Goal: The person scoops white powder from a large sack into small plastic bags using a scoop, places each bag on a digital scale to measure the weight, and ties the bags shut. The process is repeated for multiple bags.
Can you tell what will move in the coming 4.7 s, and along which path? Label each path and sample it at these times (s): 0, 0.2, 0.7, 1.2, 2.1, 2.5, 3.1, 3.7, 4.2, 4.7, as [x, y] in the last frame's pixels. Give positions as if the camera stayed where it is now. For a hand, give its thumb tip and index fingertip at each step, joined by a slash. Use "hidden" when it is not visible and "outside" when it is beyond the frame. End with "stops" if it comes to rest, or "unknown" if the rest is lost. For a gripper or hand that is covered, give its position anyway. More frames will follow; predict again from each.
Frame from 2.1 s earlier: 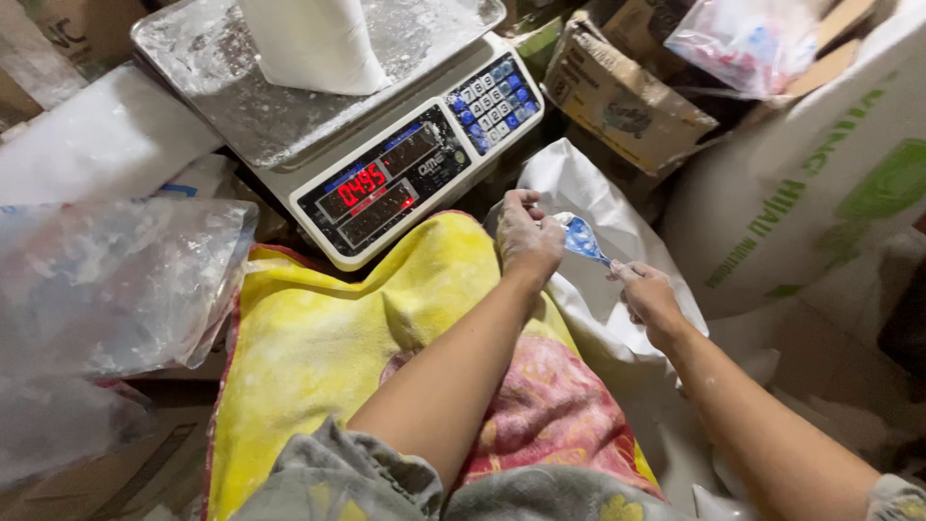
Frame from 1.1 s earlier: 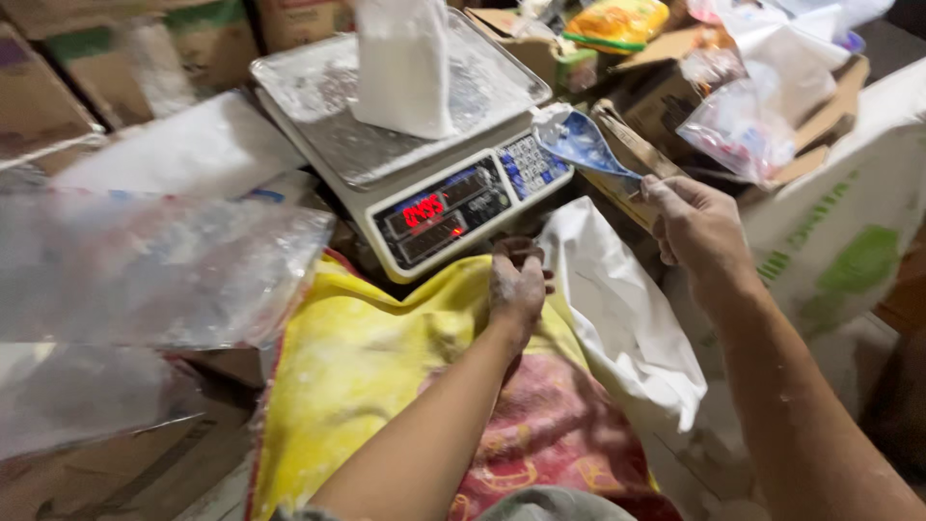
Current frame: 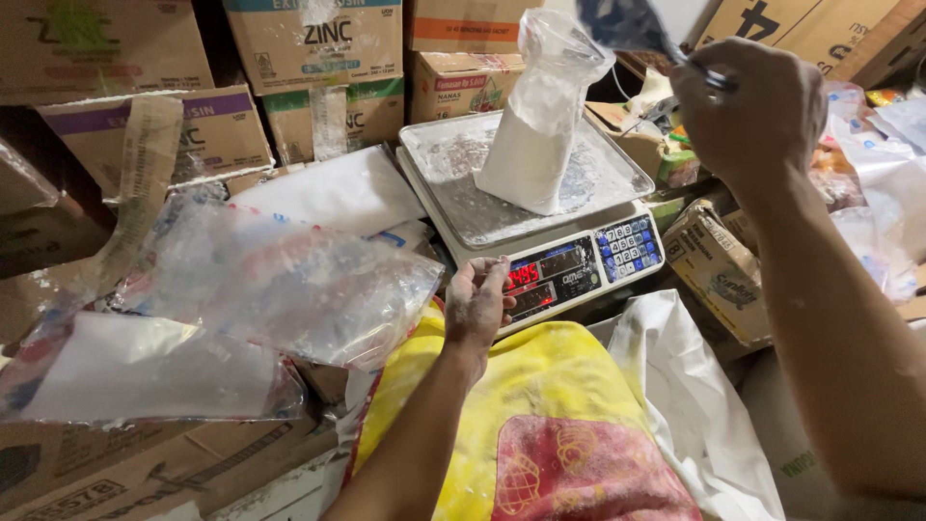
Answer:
blue plastic scoop: [639, 29] [671, 65] [575, 289] [535, 338] [519, 378] [512, 474] [523, 406] stops
left hand: [504, 259]/[505, 270] [498, 262]/[498, 271] [482, 281]/[481, 287] [449, 319]/[450, 321] [452, 334]/[455, 334] [462, 364]/[460, 356] [522, 294]/[510, 253] [557, 179]/[516, 129] [570, 90]/[528, 63] [554, 27]/[547, 32]
right hand: [691, 77]/[696, 66] [723, 114]/[708, 123] [631, 345]/[607, 348] [596, 375]/[580, 383] [602, 398]/[590, 407] [584, 473]/[568, 467] [570, 293]/[568, 265] [564, 175]/[575, 161] [595, 77]/[589, 81] [587, 51]/[599, 68]

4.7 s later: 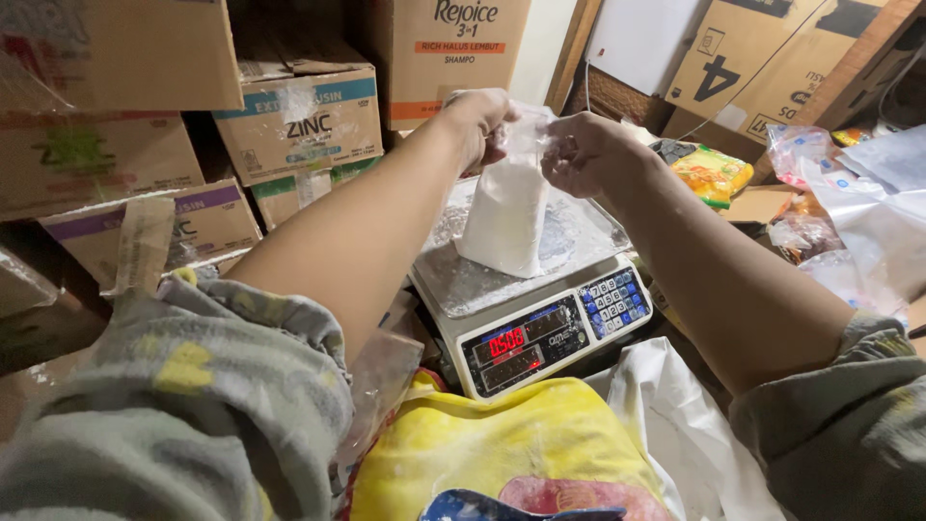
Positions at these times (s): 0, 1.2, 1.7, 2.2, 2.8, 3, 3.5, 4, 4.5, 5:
small clear plastic bag of white powder: [506, 203] [504, 190] [516, 184] [512, 190] [494, 205] [494, 210] [494, 214] [493, 226] [562, 284] [560, 390]
left hand: [511, 109]/[505, 114] [470, 80]/[466, 92] [471, 55]/[462, 80] [488, 103]/[444, 82] [545, 168]/[513, 140] [542, 155]/[527, 169] [562, 147]/[562, 113] [543, 173]/[552, 170] [569, 169]/[574, 198] [574, 298]/[587, 295]
right hand: [545, 126]/[558, 139] [554, 179]/[523, 152] [619, 109]/[597, 115] [575, 138]/[593, 92] [502, 218]/[504, 199] [511, 209]/[504, 202] [523, 166]/[511, 165] [514, 122]/[496, 103] [542, 94]/[557, 55] [528, 293]/[516, 215]

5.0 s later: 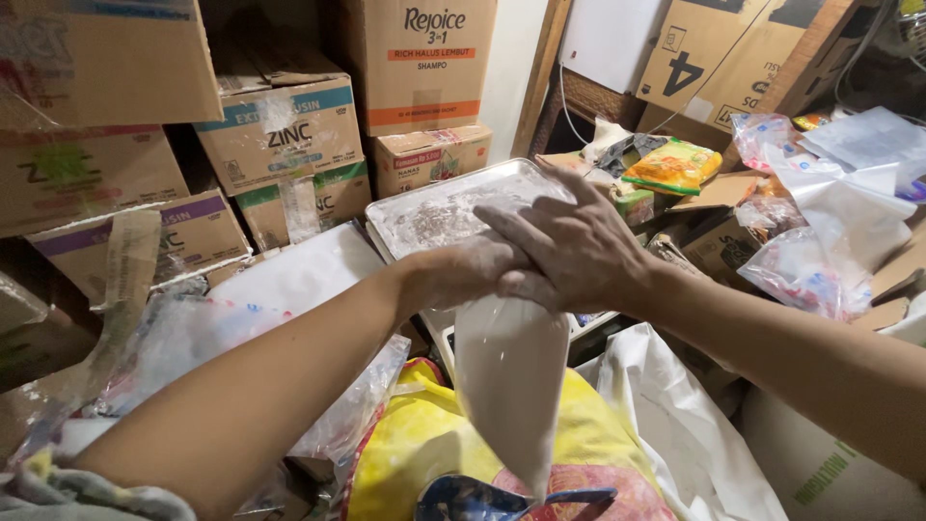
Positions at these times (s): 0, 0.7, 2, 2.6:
small clear plastic bag of white powder: [512, 369] [468, 448] [586, 341] [500, 245]
left hand: [544, 288]/[558, 284] [564, 353]/[538, 395] [566, 180]/[595, 166] [513, 201]/[520, 192]
right hand: [495, 283]/[481, 208] [580, 398]/[610, 330] [633, 234]/[631, 212] [527, 225]/[514, 237]

